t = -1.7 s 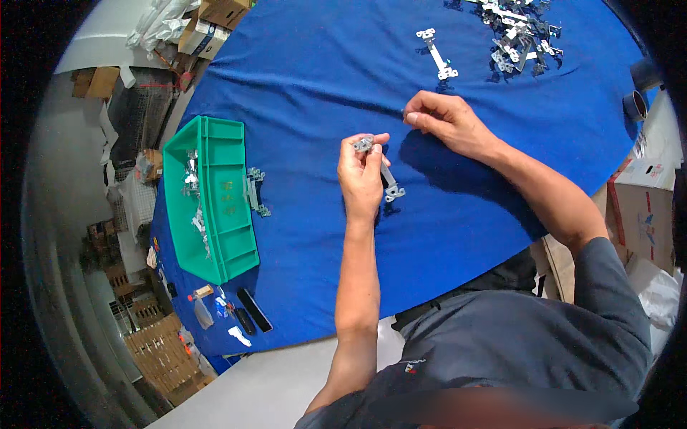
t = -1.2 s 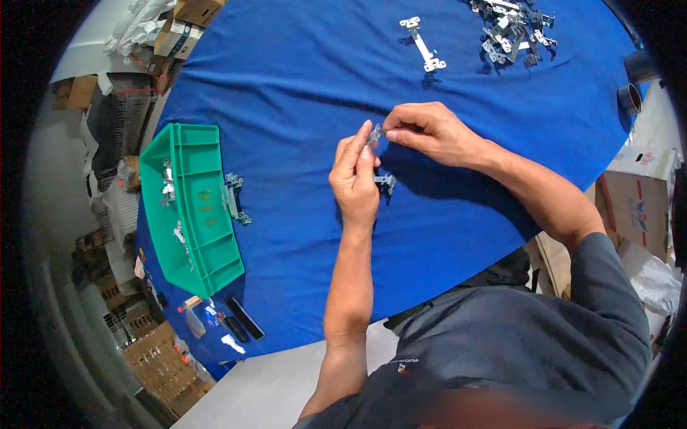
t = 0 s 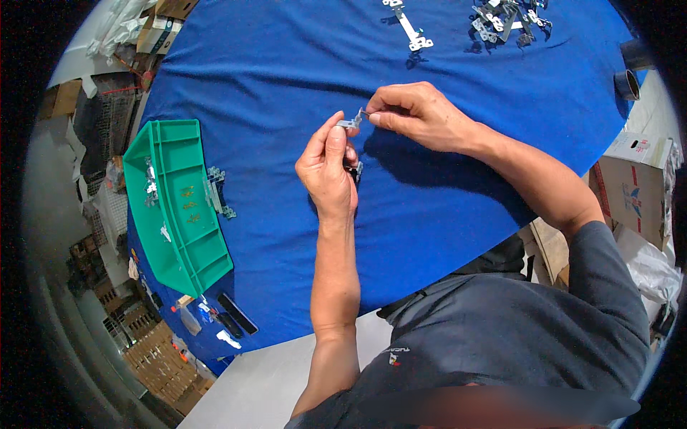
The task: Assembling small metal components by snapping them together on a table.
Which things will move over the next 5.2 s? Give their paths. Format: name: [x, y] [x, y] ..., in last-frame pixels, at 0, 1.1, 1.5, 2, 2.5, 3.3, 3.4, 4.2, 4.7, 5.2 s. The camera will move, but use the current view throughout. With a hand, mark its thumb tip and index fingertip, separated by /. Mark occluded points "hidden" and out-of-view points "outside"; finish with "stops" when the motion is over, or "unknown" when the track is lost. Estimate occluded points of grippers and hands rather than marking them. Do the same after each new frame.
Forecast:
silver metal bracket: [352, 146] [371, 137] [351, 132] [360, 133] [357, 135] [359, 133] [364, 133] [357, 133] [367, 133] [352, 134]
tiny thin metal pin: [365, 112] hidden hidden hidden [378, 85] hidden hidden hidden hidden hidden
left hand: [335, 127]/[338, 112] [381, 125]/[373, 115] [360, 118]/[353, 111] [369, 120]/[363, 112] [373, 122]/[364, 113] [370, 120]/[363, 111] [373, 122]/[366, 113] [370, 120]/[361, 111] [378, 123]/[371, 116] [363, 120]/[356, 113]
right hand: [374, 120]/[373, 113] [383, 93]/[382, 97] [385, 108]/[384, 110] [382, 103]/[379, 106] [386, 91]/[387, 96] [382, 100]/[377, 105] [380, 103]/[376, 106] [386, 109]/[380, 111] [380, 95]/[381, 101] [385, 107]/[385, 111]

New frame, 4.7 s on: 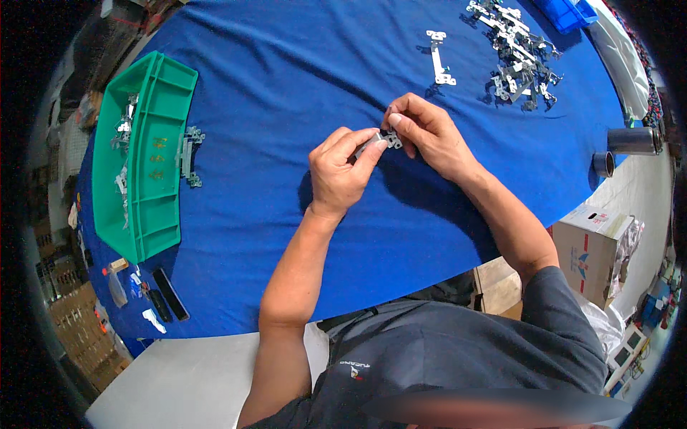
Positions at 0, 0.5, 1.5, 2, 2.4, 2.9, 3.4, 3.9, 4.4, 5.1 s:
silver metal bracket: [366, 147] [352, 143] [355, 141] [362, 145] [354, 142] [365, 146] [352, 141] [364, 145] [351, 140] [361, 144]
left hand: [379, 141]/[375, 132] [367, 133]/[363, 125] [369, 134]/[364, 127] [379, 139]/[375, 134] [370, 134]/[364, 128] [380, 139]/[375, 136] [368, 133]/[362, 128] [380, 140]/[374, 134] [367, 132]/[361, 129] [377, 137]/[372, 134]
right hand: [391, 117]/[389, 122] [390, 128]/[387, 132] [391, 119]/[382, 122] [404, 103]/[394, 105] [389, 129]/[383, 134] [389, 123]/[383, 126] [391, 129]/[384, 132] [389, 121]/[384, 126] [390, 130]/[385, 134] [399, 106]/[392, 112]

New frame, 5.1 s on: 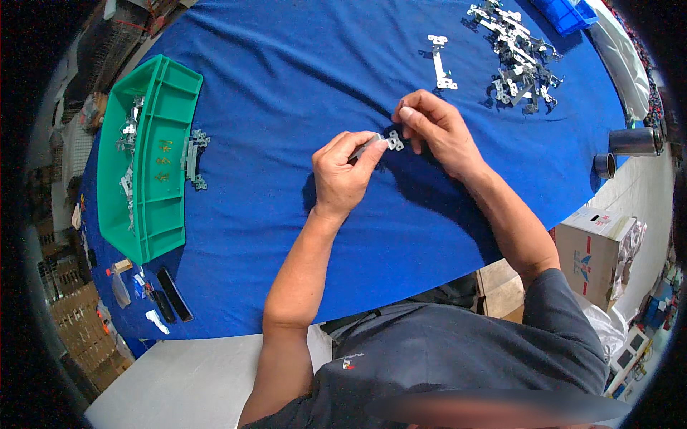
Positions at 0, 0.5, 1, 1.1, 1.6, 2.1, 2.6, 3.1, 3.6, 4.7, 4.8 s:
silver metal bracket: [365, 148] [357, 145] [368, 149] [362, 146] [357, 145] [367, 149] [358, 146] [368, 152] [348, 144] stops
left hand: [381, 141]/[376, 138] [371, 136]/[366, 134] [383, 144]/[378, 141] [380, 141]/[374, 137] [372, 137]/[366, 134] [384, 144]/[380, 139] [373, 138]/[366, 136] [383, 145]/[380, 141] [359, 132]/[356, 130] [364, 131]/[361, 130] [365, 131]/[361, 130]
right hand: [402, 111]/[395, 116] [393, 134]/[387, 136] [396, 118]/[390, 123] [404, 112]/[397, 118] [393, 134]/[387, 137] [400, 114]/[395, 121] [394, 134]/[387, 137] [392, 125]/[386, 128] [391, 139]/[387, 143] [389, 135]/[389, 135] [389, 134]/[389, 135]

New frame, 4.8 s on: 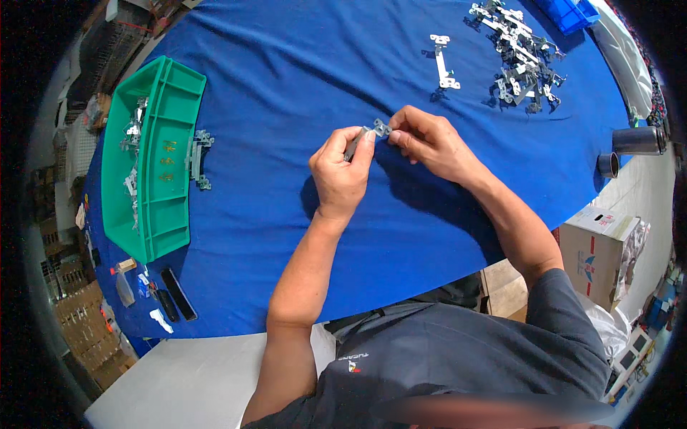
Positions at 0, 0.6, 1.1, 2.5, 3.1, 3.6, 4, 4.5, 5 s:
silver metal bracket: [355, 145] [351, 145] [357, 145] [352, 145] [343, 147] [343, 139] [349, 141] [335, 141] [351, 137]
left hand: [368, 132]/[365, 131] [365, 133]/[361, 133] [371, 134]/[366, 133] [364, 134]/[361, 133] [351, 139]/[349, 137] [347, 132]/[347, 134] [351, 135]/[349, 136] [336, 130]/[338, 132] [351, 129]/[352, 128]
right hand: [392, 135]/[392, 136] [396, 130]/[394, 138] [392, 137]/[392, 134] [396, 132]/[395, 139] [382, 146]/[382, 142] [379, 139]/[384, 133] [381, 129]/[384, 123] [376, 145]/[375, 140] [390, 141]/[388, 134]

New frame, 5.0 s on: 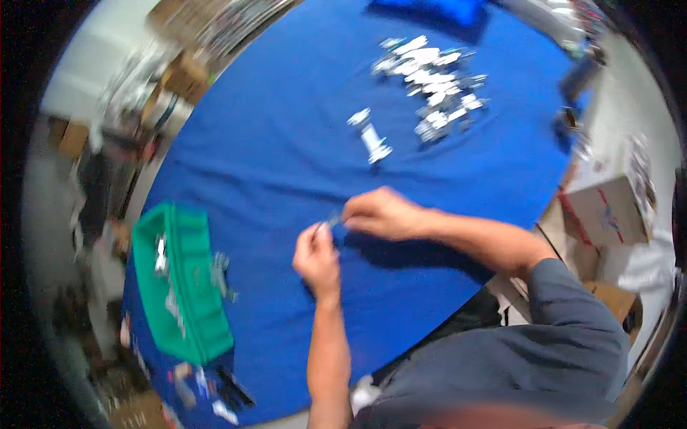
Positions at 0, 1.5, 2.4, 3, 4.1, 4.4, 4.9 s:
silver metal bracket: [323, 233] [318, 243] [330, 240] [228, 279] [233, 281] stops
silver metal bracket: [369, 136] [369, 136] [369, 136] [369, 136] [276, 214] [311, 263] [315, 241]
tiny thin metal pin: hidden [348, 207] hidden hidden hidden hidden [334, 208]
left hand: [320, 226]/[322, 224] [331, 225]/[331, 226] [343, 221]/[341, 221] [232, 267]/[218, 265] [247, 209]/[253, 204] [287, 232]/[295, 230] [320, 224]/[310, 211]
right hand: [351, 225]/[349, 219] [354, 212]/[356, 213] [353, 210]/[355, 205] [338, 212]/[340, 207] [335, 221]/[337, 216] [341, 216]/[344, 211] [342, 213]/[345, 208]

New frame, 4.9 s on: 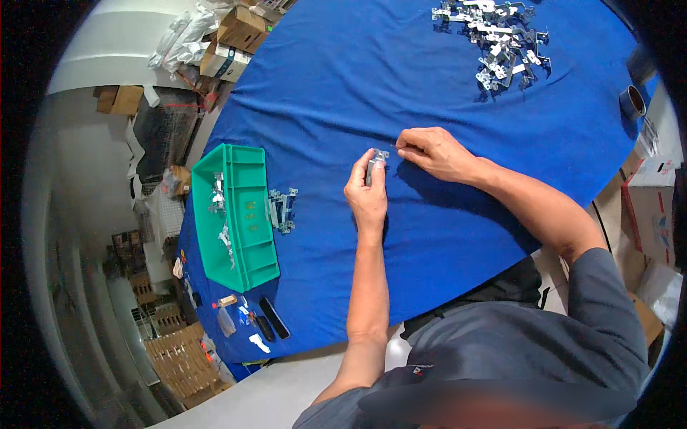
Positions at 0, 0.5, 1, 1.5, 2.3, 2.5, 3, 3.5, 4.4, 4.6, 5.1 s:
silver metal bracket: [372, 177] [372, 173] [384, 183] [379, 178] [385, 171] [377, 172] [385, 172] [377, 173] [376, 172] [378, 171] [386, 173]
tiny thin metal pin: [394, 147] [395, 150] [399, 146] [404, 145] [410, 136] [409, 139] [406, 146] [406, 146] [408, 145] hidden hidden
left hand: [380, 161]/[372, 148] [376, 166]/[363, 149] [374, 158]/[381, 148] [387, 160]/[383, 145] [401, 165]/[393, 154] [394, 164]/[385, 154] [402, 165]/[395, 155] [394, 164]/[386, 155] [394, 164]/[386, 155] [394, 163]/[386, 154] [402, 165]/[396, 155]
right hand: [401, 153]/[406, 149] [404, 156]/[405, 152] [406, 155]/[406, 153] [411, 152]/[412, 148] [413, 135]/[413, 141] [411, 150]/[410, 154] [412, 146]/[405, 148] [411, 149]/[412, 153] [412, 143]/[412, 148] [411, 152]/[412, 156] [410, 147]/[406, 150]

